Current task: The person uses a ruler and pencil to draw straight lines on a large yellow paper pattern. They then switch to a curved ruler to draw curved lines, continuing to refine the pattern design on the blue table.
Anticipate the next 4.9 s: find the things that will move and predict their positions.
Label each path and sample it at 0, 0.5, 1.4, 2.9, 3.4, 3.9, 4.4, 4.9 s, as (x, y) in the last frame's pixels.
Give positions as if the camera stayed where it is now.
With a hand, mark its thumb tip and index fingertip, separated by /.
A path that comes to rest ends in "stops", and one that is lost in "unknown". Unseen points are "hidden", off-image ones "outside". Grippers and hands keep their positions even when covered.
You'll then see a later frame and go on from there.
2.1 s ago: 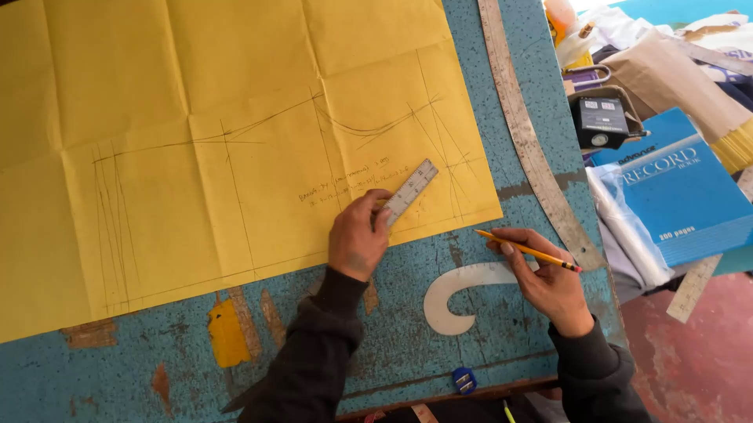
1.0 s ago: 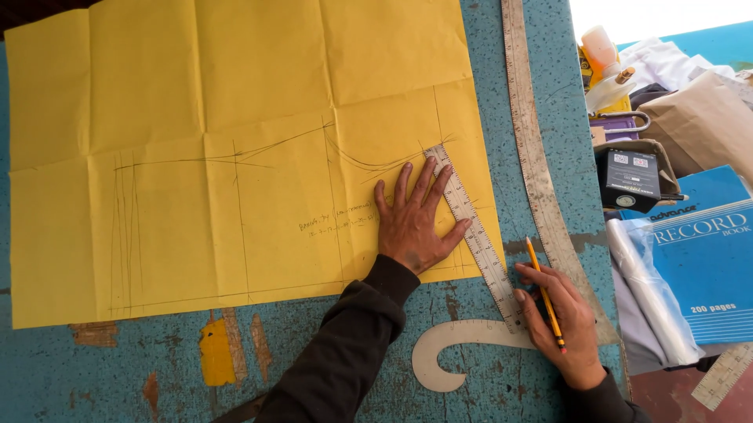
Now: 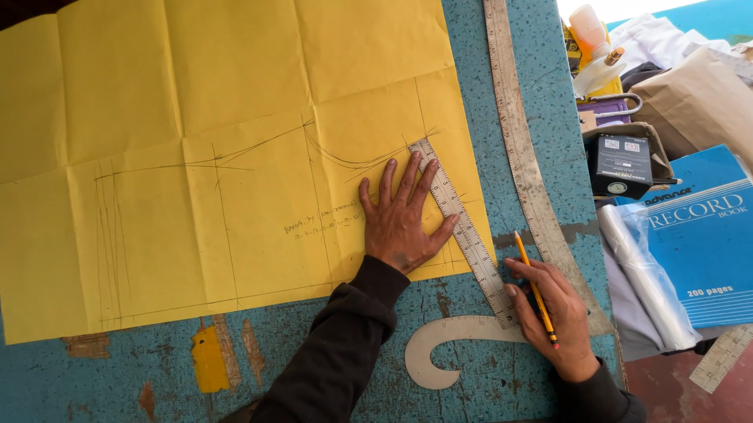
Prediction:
straight metal ruler: (464, 234) (464, 233) (465, 234) (450, 245) (449, 245) (448, 243) (448, 243) (435, 245)
yellow pencil: (535, 289) (536, 290) (535, 290) (537, 292) (505, 278) (491, 242) (491, 244) (509, 284)
left hand: (456, 218)/(434, 161) (454, 218)/(434, 161) (455, 217)/(434, 161) (437, 227)/(414, 173) (438, 227)/(415, 173) (437, 229)/(417, 174) (436, 228)/(417, 173) (425, 229)/(407, 175)
right hand: (508, 287)/(508, 263) (508, 286)/(508, 263) (508, 287)/(506, 264) (523, 286)/(509, 263) (487, 275)/(488, 244) (472, 233)/(461, 221) (467, 233)/(459, 224) (492, 268)/(480, 252)

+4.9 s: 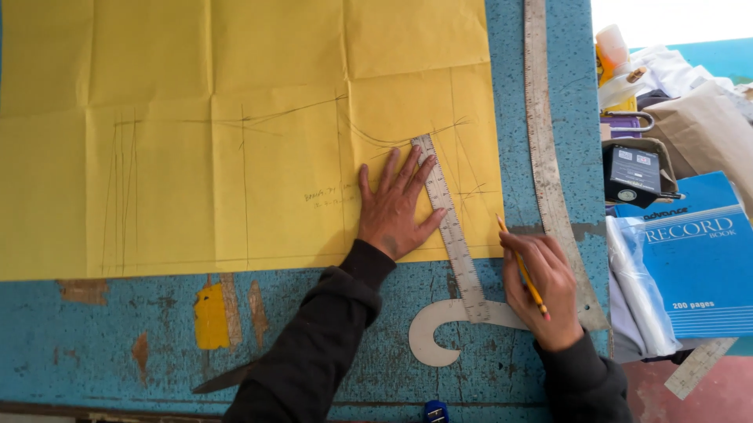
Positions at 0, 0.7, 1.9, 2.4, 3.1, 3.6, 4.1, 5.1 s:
straight metal ruler: (451, 228) (355, 236) (387, 228) (395, 235) (377, 231) (378, 233) (365, 237) (365, 238)
yellow pencil: (522, 267) (490, 296) (451, 242) (447, 239) (457, 270) (490, 281) (481, 298) (450, 292)
left hand: (443, 212)/(433, 157) (361, 246)/(343, 187) (361, 256)/(406, 209) (365, 261)/(416, 220) (383, 245)/(376, 200) (374, 233)/(378, 219) (365, 233)/(382, 225) (364, 236)/(382, 228)
right hand: (507, 251)/(497, 235) (479, 293)/(485, 267) (444, 238)/(448, 217) (438, 233)/(446, 215) (450, 264)/(463, 241) (477, 274)/(489, 249) (470, 287)/(466, 266) (438, 285)/(435, 262)

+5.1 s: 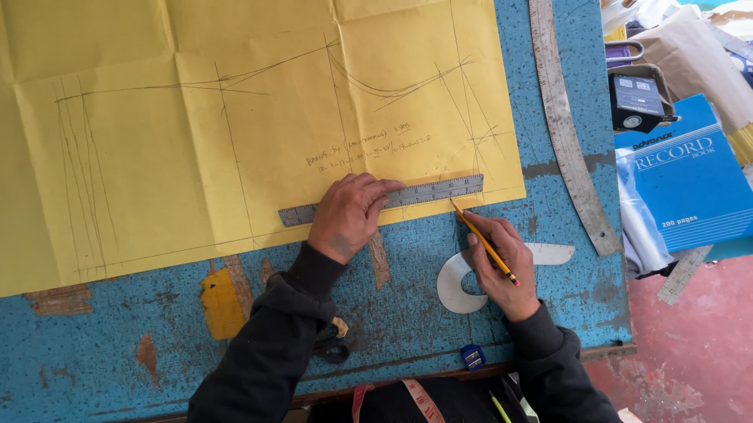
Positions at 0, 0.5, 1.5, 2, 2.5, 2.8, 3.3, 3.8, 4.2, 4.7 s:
straight metal ruler: (382, 201) (381, 201) (382, 201) (382, 201) (381, 201) (381, 201) (350, 183) (359, 185) stops
yellow pencil: (485, 242) (483, 242) (483, 241) (483, 244) (481, 243) (479, 244) (540, 281) (545, 284) (557, 293) (682, 246)
hook-shaped French curve ruler: (464, 262) (464, 262) (464, 262) (464, 262) (464, 262) (464, 262) (464, 262) (479, 271) (491, 284) (560, 237)
left hand: (385, 198)/(402, 186) (385, 198)/(402, 186) (385, 199)/(403, 186) (385, 199)/(401, 187) (385, 199)/(403, 186) (385, 199)/(401, 187) (353, 190)/(360, 159) (469, 283)/(452, 271) (478, 300)/(463, 293) (511, 297)/(487, 261)
right hand: (472, 237)/(465, 215) (471, 237)/(464, 215) (472, 235)/(463, 214) (471, 235)/(463, 213) (468, 234)/(459, 216) (466, 234)/(457, 217) (526, 270)/(517, 256) (522, 284)/(530, 262) (529, 304)/(529, 276) (634, 252)/(642, 224)

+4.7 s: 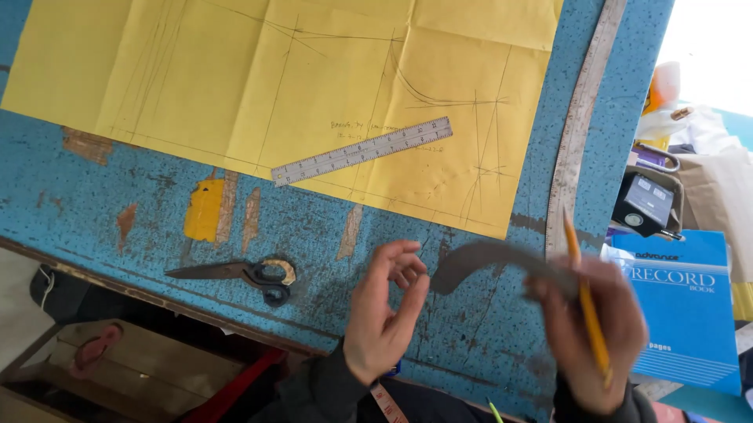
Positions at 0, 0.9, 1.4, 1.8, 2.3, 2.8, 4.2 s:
yellow pencil: (587, 300) (513, 195) (528, 211) (567, 195) (523, 246) (538, 194) (538, 192)
hook-shaped French curve ruler: (488, 251) (456, 193) (454, 215) (440, 221) (466, 150) (457, 197) (448, 196)
left hand: (422, 282)/(420, 248) (459, 252)/(435, 212) (450, 233)/(440, 221) (433, 234)/(430, 216) (474, 166)/(462, 138) (439, 256)/(429, 226) (439, 258)/(430, 223)
right hand: (546, 291)/(562, 268) (487, 198)/(500, 176) (501, 211)/(506, 190) (543, 190)/(547, 172) (470, 275)/(472, 225) (510, 210)/(515, 183) (509, 205)/(513, 183)

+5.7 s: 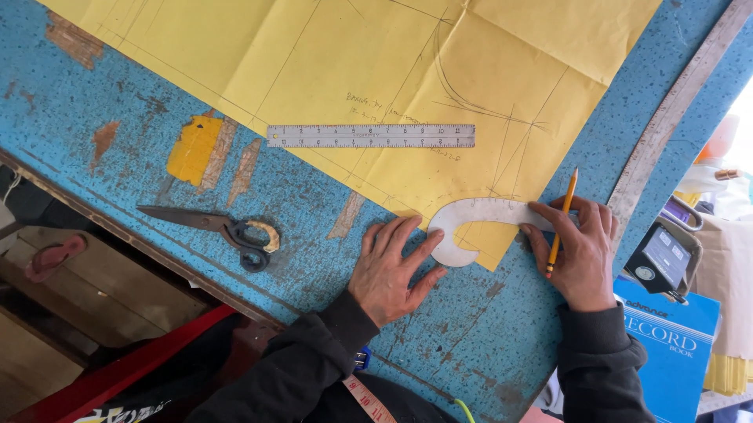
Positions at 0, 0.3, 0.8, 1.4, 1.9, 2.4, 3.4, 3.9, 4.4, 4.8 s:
yellow pencil: (562, 222) (560, 220) (560, 221) (559, 219) (505, 213) (470, 194) (497, 329) (444, 373) (434, 417) (533, 378)
hook-shaped French curve ruler: (473, 209) (470, 210) (471, 209) (474, 209) (463, 212) (455, 215) (492, 282) (468, 319) (452, 353) (480, 303)
left hand: (442, 271)/(441, 234) (441, 271)/(439, 234) (441, 270)/(439, 235) (466, 282)/(458, 228) (482, 284)/(456, 228) (475, 278)/(457, 225) (359, 154)/(338, 138) (409, 310)/(457, 319) (434, 331)/(483, 346) (428, 307)/(440, 286)
right hand: (525, 227)/(534, 206) (522, 227)/(532, 205) (522, 227)/(531, 205) (524, 225)/(532, 203) (480, 210)/(461, 205) (443, 195)/(444, 211) (455, 318)/(497, 309) (416, 358)/(444, 363) (403, 408)/(433, 406) (526, 331)/(533, 322)

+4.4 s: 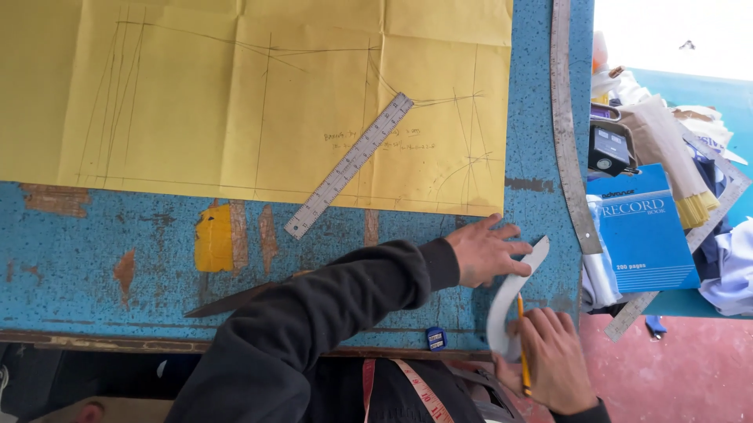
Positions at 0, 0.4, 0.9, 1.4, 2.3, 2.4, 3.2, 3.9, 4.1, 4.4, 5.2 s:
yellow pencil: (524, 344) (580, 264) (491, 189) (489, 185) (489, 183) (489, 183) (489, 183) (490, 182) (491, 185) (463, 169) (477, 153)
hook-shaped French curve ruler: (508, 290) (513, 234) (450, 202) (449, 199) (448, 196) (448, 197) (448, 197) (446, 198) (445, 199) (442, 208) (447, 201)
left hand: (484, 283)/(527, 273) (476, 259)/(477, 239) (445, 241)/(441, 209) (450, 237)/(444, 205) (453, 242)/(445, 206) (453, 241)/(445, 206) (451, 241)/(444, 205) (451, 240)/(444, 203) (451, 240)/(441, 205) stops
right hand: (497, 352)/(518, 337) (557, 234)/(558, 226) (471, 185)/(473, 177) (469, 181)/(471, 172) (470, 180)/(471, 170) (470, 180)/(471, 170) (471, 179)/(471, 169) (471, 180)/(471, 168) (475, 178)/(464, 162) (443, 178)/(436, 193) (453, 165)/(453, 177)

